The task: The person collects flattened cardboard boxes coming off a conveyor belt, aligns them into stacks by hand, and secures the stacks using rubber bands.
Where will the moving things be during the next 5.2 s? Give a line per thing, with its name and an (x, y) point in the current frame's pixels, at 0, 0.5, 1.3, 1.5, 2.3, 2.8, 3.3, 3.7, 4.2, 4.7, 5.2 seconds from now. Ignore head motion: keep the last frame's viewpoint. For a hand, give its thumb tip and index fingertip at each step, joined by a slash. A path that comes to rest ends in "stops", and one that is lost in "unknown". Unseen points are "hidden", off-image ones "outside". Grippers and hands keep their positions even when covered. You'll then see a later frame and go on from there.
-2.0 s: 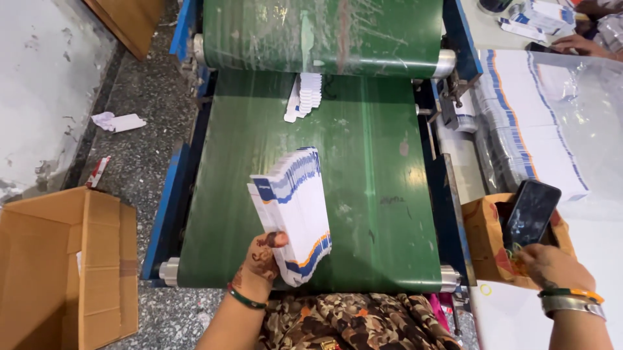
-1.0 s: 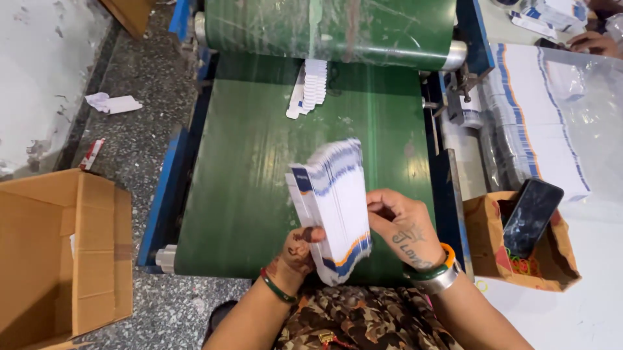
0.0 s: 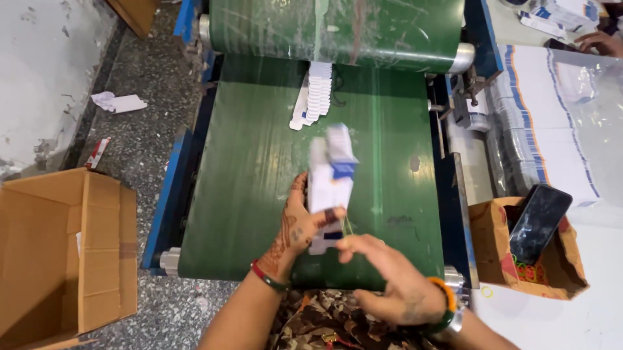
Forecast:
stack of flattened white and blue cartons: (331, 187) (306, 179) (327, 200) (322, 205) (603, 318) (592, 64) stops
stack of flattened white and blue cartons: (314, 94) (314, 94) (314, 94) (314, 94) (317, 93) (324, 109) (312, 110) (316, 110) stops
yellow-green rubber band: (347, 229) (357, 213) hidden hidden hidden hidden hidden hidden hidden hidden hidden
yellow-green rubber band: hidden hidden hidden hidden hidden hidden hidden (526, 263) (533, 265) (380, 225) (338, 224)
left hand: (342, 207)/(319, 172) (302, 169)/(313, 160) (322, 226)/(287, 180) (293, 187)/(276, 164) (318, 136)/(290, 124) (326, 149)/(293, 131) (305, 155)/(288, 138) (308, 158)/(297, 141) (303, 158)/(295, 143) (382, 235)/(377, 218) (321, 212)/(317, 210)
right hand: (354, 291)/(337, 241) (377, 250)/(361, 227) (354, 233)/(347, 173) (357, 226)/(339, 172) (500, 287)/(504, 279) (510, 263)/(510, 263) (515, 265)/(516, 263) (532, 260)/(532, 255) (544, 260)/(544, 256) (390, 229)/(391, 225) (368, 230)/(372, 244)

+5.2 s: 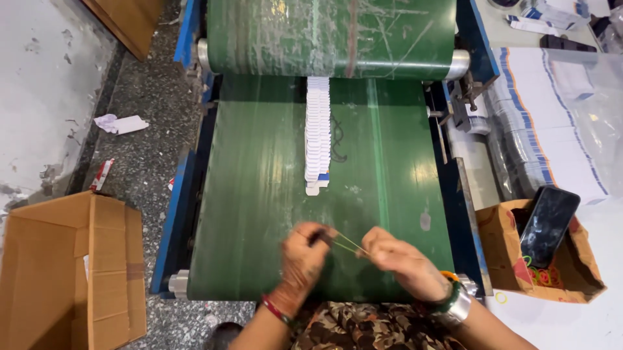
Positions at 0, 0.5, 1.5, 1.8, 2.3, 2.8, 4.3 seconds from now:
stack of flattened white and blue cartons: (317, 134) (317, 134) (322, 115) (321, 120) (322, 123) (321, 127) (322, 119)
left hand: (328, 232)/(324, 230) (297, 182)/(290, 171) (320, 129)/(309, 114) (319, 135)/(302, 120) (320, 139)/(304, 123) (320, 144)/(305, 129) (317, 135)/(308, 122)
right hand: (378, 251)/(383, 265) (352, 167)/(348, 162) (327, 131)/(331, 120) (326, 136)/(331, 125) (329, 139)/(334, 131) (328, 145)/(333, 135) (326, 136)/(332, 127)

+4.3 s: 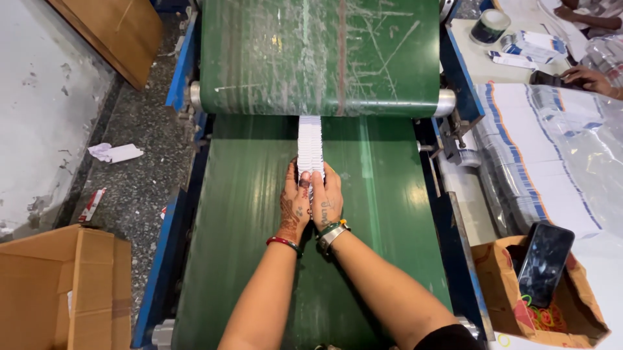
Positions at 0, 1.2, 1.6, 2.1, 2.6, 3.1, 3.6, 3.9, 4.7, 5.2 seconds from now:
stack of flattened white and blue cartons: (311, 158) (308, 166) (308, 169) (312, 174) (318, 168) (334, 204) (333, 290) (354, 242) (323, 231) (322, 251)
yellow-green rubber band: hidden hidden hidden hidden hidden hidden hidden hidden (367, 189) (372, 206)
left hand: (307, 171)/(298, 157) (307, 184)/(296, 168) (307, 187)/(298, 173) (295, 155)/(307, 149) (312, 123)/(314, 131) (335, 205)/(315, 186) (337, 301)/(319, 253) (366, 284)/(331, 217) (326, 251)/(313, 201) (335, 274)/(330, 252)
right hand: (316, 173)/(323, 162) (315, 185)/(321, 174) (315, 189)/(320, 178) (330, 153)/(306, 157) (324, 120)/(316, 128) (335, 179)/(325, 185) (335, 319)/(331, 261) (343, 252)/(337, 237) (336, 225)/(348, 186) (394, 224)/(360, 234)

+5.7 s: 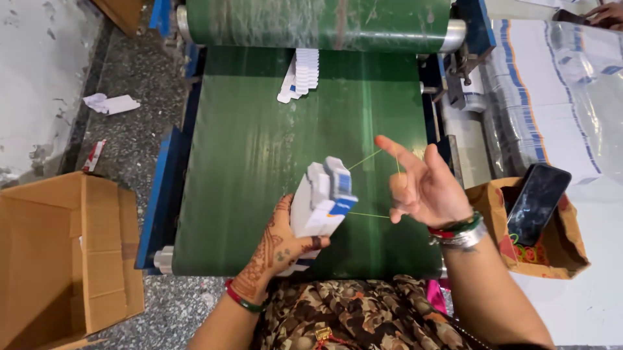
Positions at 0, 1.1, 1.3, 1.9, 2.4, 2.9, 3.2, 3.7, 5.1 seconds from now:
stack of flattened white and blue cartons: (319, 209) (280, 174) (290, 169) (318, 190) (408, 250) outside outside outside outside
stack of flattened white and blue cartons: (301, 74) (301, 74) (301, 74) (301, 74) (301, 74) (286, 90) (297, 87) (297, 96) (290, 105)
yellow-green rubber band: (372, 157) (323, 229) hidden hidden hidden hidden hidden hidden hidden
left hand: (329, 240)/(302, 196) (285, 166)/(294, 162) (314, 175)/(284, 157) (313, 234)/(277, 171) (294, 179)/(273, 146) (267, 126)/(262, 115) (278, 125)/(278, 116) (282, 132)/(282, 110) (317, 209)/(314, 203)
right hand: (436, 147)/(381, 144) (326, 283)/(323, 244) (333, 267)/(319, 226) (347, 219)/(334, 153) (407, 277)/(397, 220) (573, 320)/outside (579, 264)/(596, 254) (499, 246)/(502, 244) (367, 240)/(364, 253)

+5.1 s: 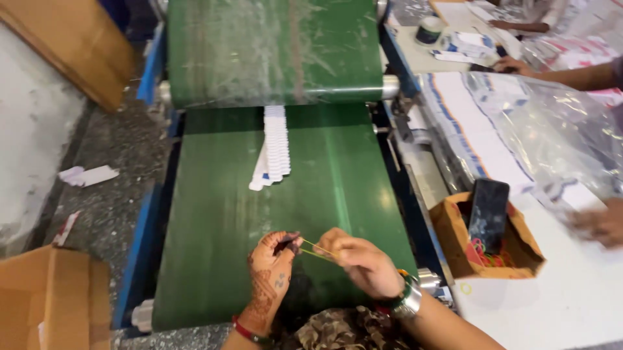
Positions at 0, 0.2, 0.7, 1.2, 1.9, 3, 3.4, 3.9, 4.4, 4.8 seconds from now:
left hand: (299, 241)/(296, 236) (305, 249)/(307, 238) (444, 335)/(451, 268) (397, 239)/(396, 205) (381, 189)/(377, 142) (278, 156)/(281, 159) (278, 161)/(271, 147) (282, 163)/(271, 149) stops
right hand: (343, 252)/(343, 265) (342, 257)/(331, 264) (388, 226)/(381, 209) (366, 270)/(364, 249) (346, 261)/(343, 239) (287, 161)/(287, 160) (287, 159)/(291, 150) (290, 160)/(294, 153) stops

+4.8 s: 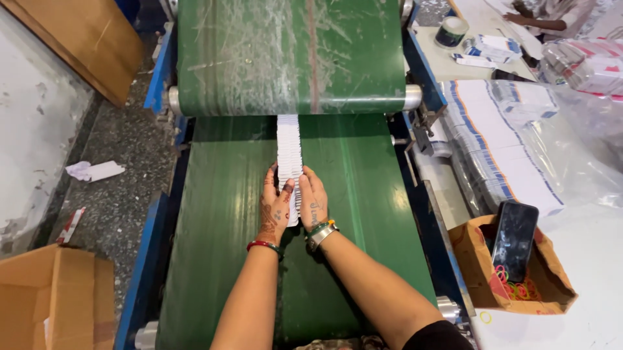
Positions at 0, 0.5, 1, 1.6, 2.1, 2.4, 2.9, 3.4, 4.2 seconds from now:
left hand: (292, 180)/(278, 163) (291, 164)/(278, 149) (292, 162)/(279, 145) (292, 168)/(278, 150) (291, 169)/(276, 151) (293, 172)/(278, 154) (292, 178)/(278, 159) (292, 183)/(277, 163) (291, 188)/(275, 169)
right hand: (303, 177)/(304, 168) (303, 163)/(297, 160) (300, 160)/(304, 153) (301, 166)/(304, 159) (301, 168)/(303, 161) (302, 171)/(304, 164) (302, 177)/(304, 168) (302, 181)/(303, 173) (301, 187)/(303, 177)

